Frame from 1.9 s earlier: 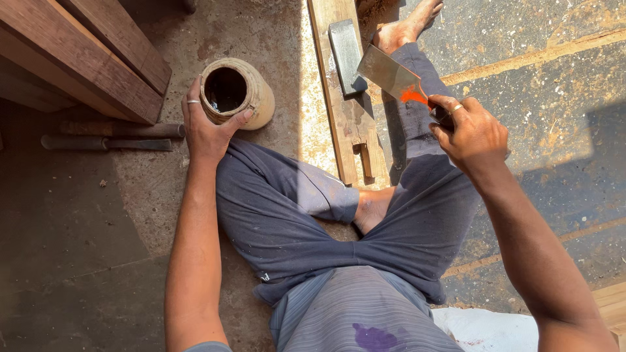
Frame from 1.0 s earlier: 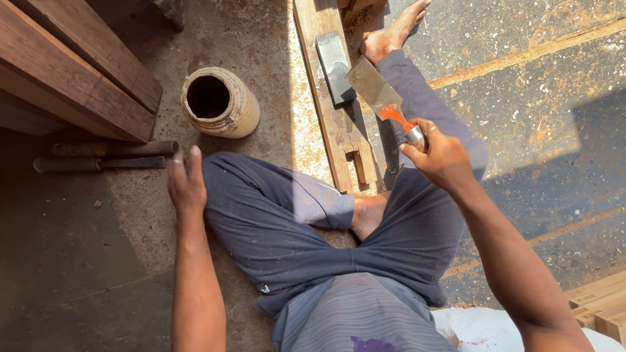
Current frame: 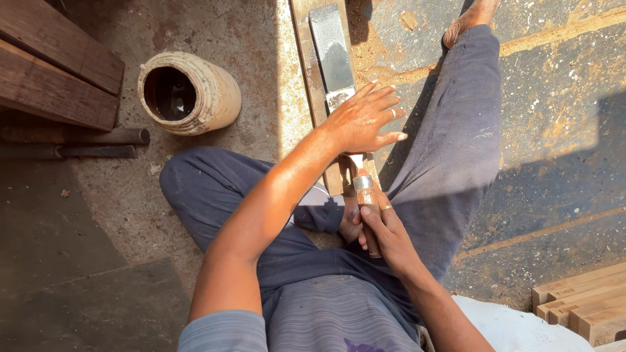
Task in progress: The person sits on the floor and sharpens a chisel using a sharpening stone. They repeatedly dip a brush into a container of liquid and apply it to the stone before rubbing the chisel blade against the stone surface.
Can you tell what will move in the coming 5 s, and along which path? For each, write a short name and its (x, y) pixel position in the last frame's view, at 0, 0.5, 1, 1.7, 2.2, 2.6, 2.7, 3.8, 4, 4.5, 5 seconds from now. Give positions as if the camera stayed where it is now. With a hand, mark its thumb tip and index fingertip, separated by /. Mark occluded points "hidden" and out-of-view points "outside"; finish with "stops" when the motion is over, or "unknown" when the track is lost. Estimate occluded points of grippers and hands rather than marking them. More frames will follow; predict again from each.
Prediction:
wide chisel with orange neck and wooden handle: (360, 167) (360, 162) (369, 145) (353, 84) (358, 87) (365, 99) (365, 92) (383, 85) (432, 103) (437, 139) (343, 168)
left hand: (405, 140)/(401, 112) (406, 136)/(387, 116) (414, 119)/(387, 103) (402, 68)/(391, 41) (410, 55)/(386, 41) (417, 77)/(390, 69) (417, 55)/(389, 44) (425, 38)/(421, 4) (381, 63)/(350, 12) (351, 115)/(309, 69) (392, 162)/(390, 129)
right hand: (366, 208)/(364, 186) (378, 198)/(377, 177) (389, 175)/(387, 158) (375, 135)/(363, 138) (378, 129)/(369, 119) (382, 152)/(381, 125) (388, 135)/(385, 118) (410, 126)/(401, 107) (446, 143)/(441, 119) (444, 185)/(444, 156) (356, 209)/(352, 182)

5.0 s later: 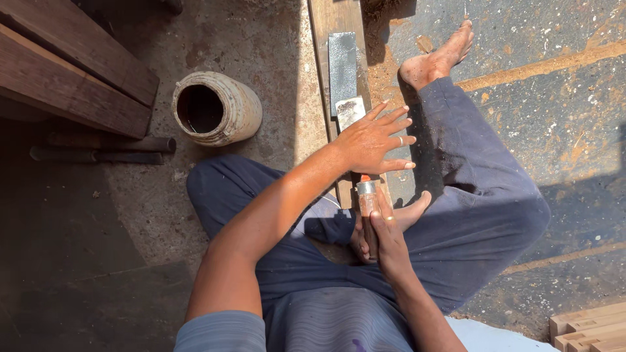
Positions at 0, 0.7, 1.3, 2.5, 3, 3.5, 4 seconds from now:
wide chisel with orange neck and wooden handle: (365, 175) (358, 150) (358, 152) (368, 107) (370, 115) (369, 104) (352, 105)
left hand: (412, 170)/(411, 139) (408, 134)/(398, 114) (405, 144)/(394, 121) (423, 88)/(406, 72) (431, 88)/(412, 68) (427, 82)/(408, 64) (409, 95)/(394, 74)
right hand: (375, 214)/(373, 189) (371, 180)/(367, 172) (371, 181)/(372, 165) (383, 144)/(376, 139) (384, 155)/(382, 142) (381, 149)/(378, 143) (364, 157)/(351, 168)

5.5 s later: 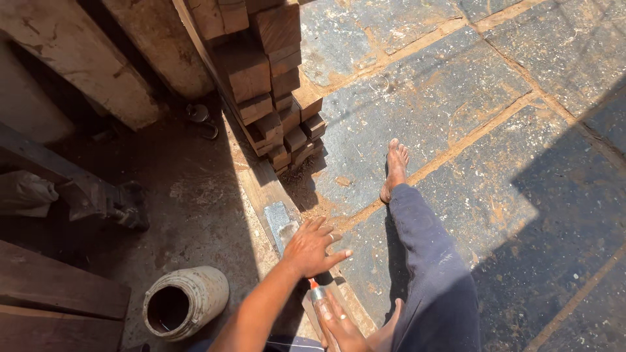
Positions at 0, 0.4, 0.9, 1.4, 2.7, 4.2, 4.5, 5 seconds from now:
wide chisel with orange neck and wooden handle: (312, 282) (319, 269) (316, 275) (315, 250) (309, 285) (306, 242) (319, 304) (308, 309)
left hand: (352, 256)/(339, 237) (363, 249)/(354, 222) (353, 250)/(342, 227) (349, 222)/(337, 204) (344, 262)/(339, 230) (345, 220)/(335, 194) (354, 283)/(349, 252) (345, 285)/(343, 250)
right hand: (320, 294)/(318, 282) (322, 284)/(318, 286) (338, 316)/(336, 300) (333, 282)/(326, 301) (316, 310)/(318, 318) (321, 283)/(322, 285) (332, 343)/(336, 319) (320, 341)/(319, 321)

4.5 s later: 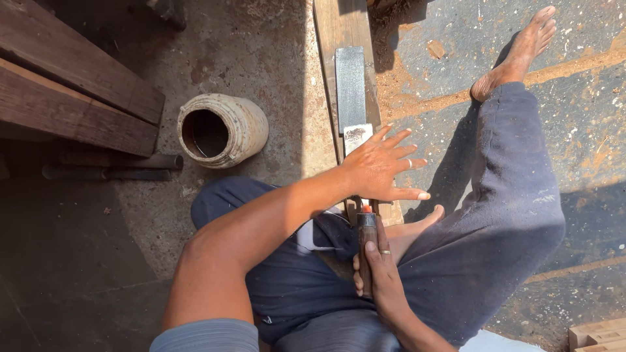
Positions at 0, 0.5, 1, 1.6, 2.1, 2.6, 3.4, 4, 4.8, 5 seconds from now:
wide chisel with orange neck and wooden handle: (366, 204) (354, 206) (351, 205) (364, 148) (409, 263) (426, 303) (438, 345) (437, 341) (484, 274) (473, 269)
left hand: (416, 201)/(416, 163) (407, 200)/(411, 160) (405, 197)/(406, 158) (429, 143)/(422, 106) (444, 252)/(450, 199) outside/(449, 296) outside/(471, 332) outside/(480, 322) (408, 287)/(409, 247) (391, 266)/(378, 215)
right hand: (371, 246)/(376, 222) (360, 240)/(361, 221) (359, 242)/(361, 222) (368, 185)/(352, 198) (411, 338)/(413, 273) (395, 330)/(410, 315) (394, 341)/(406, 320) (397, 339)/(408, 320) (491, 273)/(522, 268) (487, 269)/(512, 265)

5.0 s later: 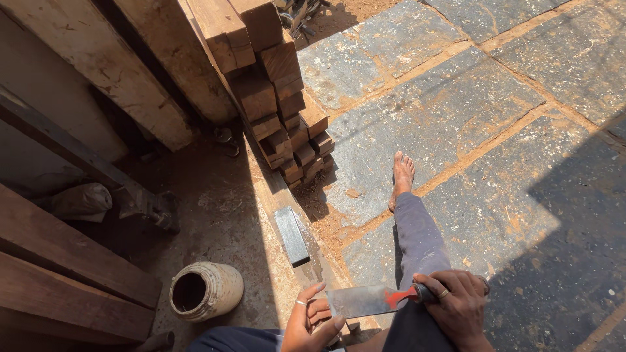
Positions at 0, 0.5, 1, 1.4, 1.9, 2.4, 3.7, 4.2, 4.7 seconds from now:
wide chisel with orange neck and wooden handle: (405, 294) (410, 299) (412, 297) (411, 297) (411, 300) (412, 300) (412, 295) (414, 293) (386, 291)
left hand: (339, 319)/(322, 288) (343, 323)/(329, 293) (345, 327)/(334, 293) (339, 317)/(334, 292) (338, 320)/(335, 295) (340, 322)/(340, 296) unknown
right hand: (420, 292)/(420, 273) (420, 290)/(423, 274) (418, 287)/(424, 272) (420, 287)/(424, 273) (422, 286)/(424, 274) (421, 285)/(423, 274) (418, 278)/(423, 267) (419, 283)/(426, 269) (394, 340)/(393, 311)

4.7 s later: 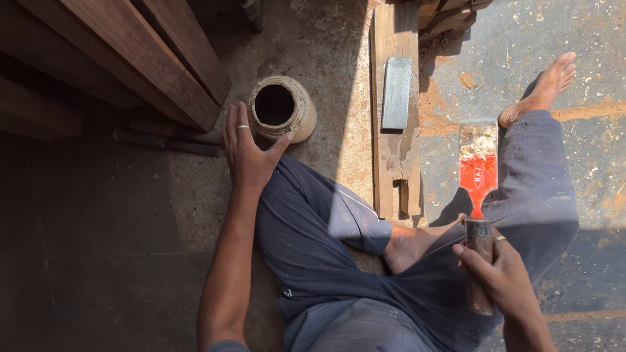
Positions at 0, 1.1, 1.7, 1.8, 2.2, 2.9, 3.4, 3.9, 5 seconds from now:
wide chisel with orange neck and wooden handle: (477, 207) (334, 141) (327, 138) (329, 137) (334, 138) (341, 141) (388, 141) (433, 114) (409, 139)
cream plastic jar: (283, 110) (291, 111) (289, 112) (290, 111) (290, 112) (286, 113) (259, 88) (260, 56) (260, 56)
left hand: (295, 136)/(246, 101) (317, 155)/(298, 98) (317, 159)/(308, 106) (316, 158)/(309, 106) (318, 159)/(312, 110) (316, 153)/(302, 100) (272, 111)/(229, 69) (246, 132)/(218, 119) (273, 170)/(249, 149)
right hand: (460, 248)/(466, 225) (361, 177)/(369, 143) (362, 159)/(359, 132) (362, 162)/(358, 130) (369, 172)/(364, 132) (366, 183)/(372, 145) (399, 185)/(417, 153) (448, 161)/(464, 125) (388, 189)/(404, 174)

